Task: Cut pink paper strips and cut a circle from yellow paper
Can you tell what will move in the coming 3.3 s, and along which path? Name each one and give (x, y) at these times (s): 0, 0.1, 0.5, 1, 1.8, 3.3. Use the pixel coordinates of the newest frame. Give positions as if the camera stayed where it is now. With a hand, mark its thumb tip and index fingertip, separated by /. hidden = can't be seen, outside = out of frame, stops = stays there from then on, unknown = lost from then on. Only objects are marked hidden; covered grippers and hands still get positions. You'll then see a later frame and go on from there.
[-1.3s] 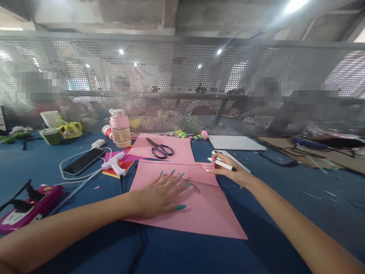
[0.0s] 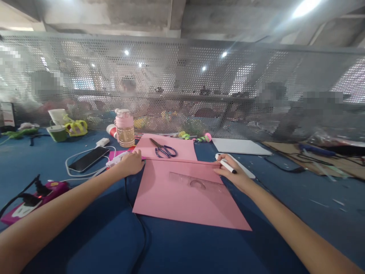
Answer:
white marker pen: (227, 166) (225, 166) (235, 164) (196, 176) (186, 188) (217, 170)
black marker cap: hidden hidden hidden (171, 175) (173, 184) hidden
clear plastic ruler: (197, 183) (197, 183) (197, 183) (197, 183) (197, 183) (186, 182)
left hand: (141, 160)/(140, 156) (141, 162)/(144, 158) (148, 155)/(153, 154) (170, 177)/(170, 180) (169, 183)/(169, 188) (159, 172)/(155, 153)
right hand: (215, 169)/(219, 163) (214, 170)/(217, 163) (224, 156)/(219, 157) (205, 167)/(196, 175) (187, 189)/(195, 201) (188, 188)/(182, 170)

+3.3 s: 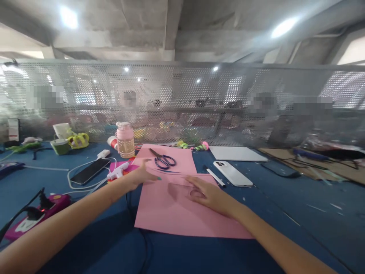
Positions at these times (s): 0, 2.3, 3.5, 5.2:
pink paper sheet with a drawn line: (185, 204) (127, 188) (162, 165) (169, 168)
blue-handled scissors: (163, 159) hidden (200, 159) (189, 164)
left hand: (160, 182)/(156, 163) (120, 145)/(132, 133) (147, 145)/(140, 139) unknown

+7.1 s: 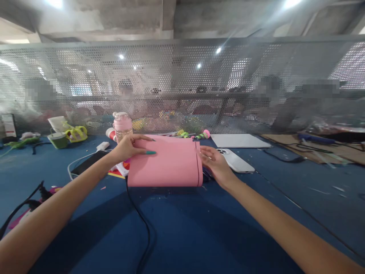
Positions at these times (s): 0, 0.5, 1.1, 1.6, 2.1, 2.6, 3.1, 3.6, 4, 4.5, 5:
pink paper sheet with a drawn line: (167, 163) (179, 177) stops
left hand: (150, 152)/(153, 142) (162, 165)/(159, 157) (161, 164)/(158, 158) (161, 162)/(157, 155) (160, 158)/(157, 155) stops
right hand: (197, 154)/(200, 149) (194, 162)/(196, 157) (197, 157)/(199, 157) (196, 159)/(198, 156) (197, 157)/(197, 155) (198, 156)/(199, 156) (198, 157)/(200, 155) (198, 157)/(201, 155) stops

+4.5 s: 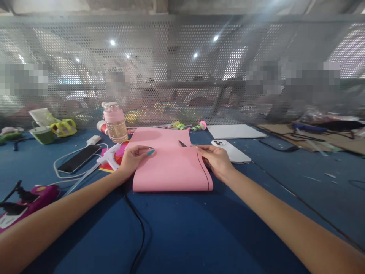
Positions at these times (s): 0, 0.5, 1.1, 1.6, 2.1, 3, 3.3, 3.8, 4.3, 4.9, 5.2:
pink paper sheet with a drawn line: (173, 169) (173, 170) (174, 171) (174, 171) (174, 171) (174, 170) (174, 170) (175, 170) (178, 169) (175, 168) (174, 140)
left hand: (153, 152)/(150, 148) (152, 152)/(150, 148) (153, 152)/(150, 150) (152, 151)/(149, 151) (152, 151)/(151, 148) (152, 151)/(151, 149) (151, 151)/(151, 149) (152, 152)/(152, 149) (152, 155)/(152, 144) (147, 151)/(151, 147) (133, 148)/(137, 131)
right hand: (194, 149)/(197, 147) (193, 151)/(198, 149) (193, 150)/(198, 150) (193, 150)/(198, 150) (193, 150)/(198, 150) (194, 150)/(198, 148) (195, 150)/(198, 148) (195, 149)/(198, 149) (196, 147)/(201, 146) (196, 143)/(200, 144) (212, 136)/(216, 141)

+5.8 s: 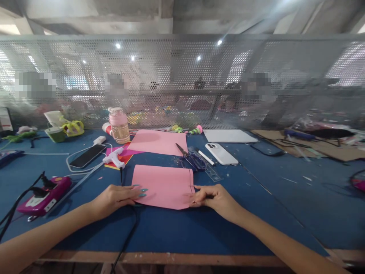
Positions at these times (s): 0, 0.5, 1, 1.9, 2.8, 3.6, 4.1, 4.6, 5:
pink paper sheet with a drawn line: (163, 186) (163, 190) (162, 191) (163, 194) (163, 195) (164, 194) (165, 197) (164, 158) (180, 154)
left hand: (133, 201)/(145, 191) (135, 200)/(145, 192) (139, 204)/(156, 189) (136, 210)/(153, 170) (169, 195)/(170, 170) (161, 177)/(161, 155) (161, 178)/(160, 171) (156, 169)/(163, 171) (144, 153)/(149, 153)
right hand: (193, 202)/(197, 204) (187, 200)/(195, 212) (167, 195)/(158, 184) (151, 191)/(159, 163) (167, 186)/(179, 165) (176, 179)/(178, 166) (182, 174)/(182, 161) (167, 157)/(164, 178) (181, 150)/(189, 167)

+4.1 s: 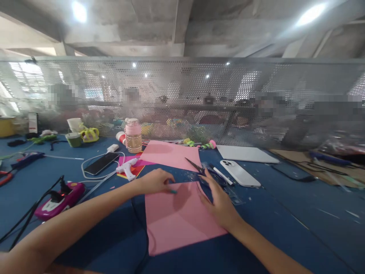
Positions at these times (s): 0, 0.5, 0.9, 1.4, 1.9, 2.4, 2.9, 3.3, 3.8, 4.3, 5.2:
pink paper sheet with a drawn line: (180, 215) (180, 171) (198, 168) (189, 164) (176, 161) (172, 161) (166, 158) (157, 153) (160, 153) (161, 153) (143, 130)
blue-handled scissors: (204, 172) (204, 172) (204, 172) (204, 172) (204, 172) (204, 172) (204, 173) (204, 173) (206, 172) (205, 173) (207, 159)
left hand: (176, 193)/(174, 184) (172, 182)/(179, 185) (159, 164)/(163, 163) (176, 178)/(184, 174) (169, 168)/(175, 167) (180, 177)/(180, 175) (180, 176)/(179, 171) (171, 169)/(174, 167) (174, 170)/(173, 168) (174, 171)/(174, 167) (162, 148)/(164, 141)
right hand: (200, 190)/(198, 175) (184, 170)/(180, 193) (199, 164)/(208, 184) (191, 178)/(180, 174) (191, 170)/(193, 171) (188, 171)/(188, 169) (187, 172)/(189, 176) (202, 167)/(208, 170) (208, 181)/(215, 174) (209, 183)/(214, 177) (201, 162)/(203, 166)

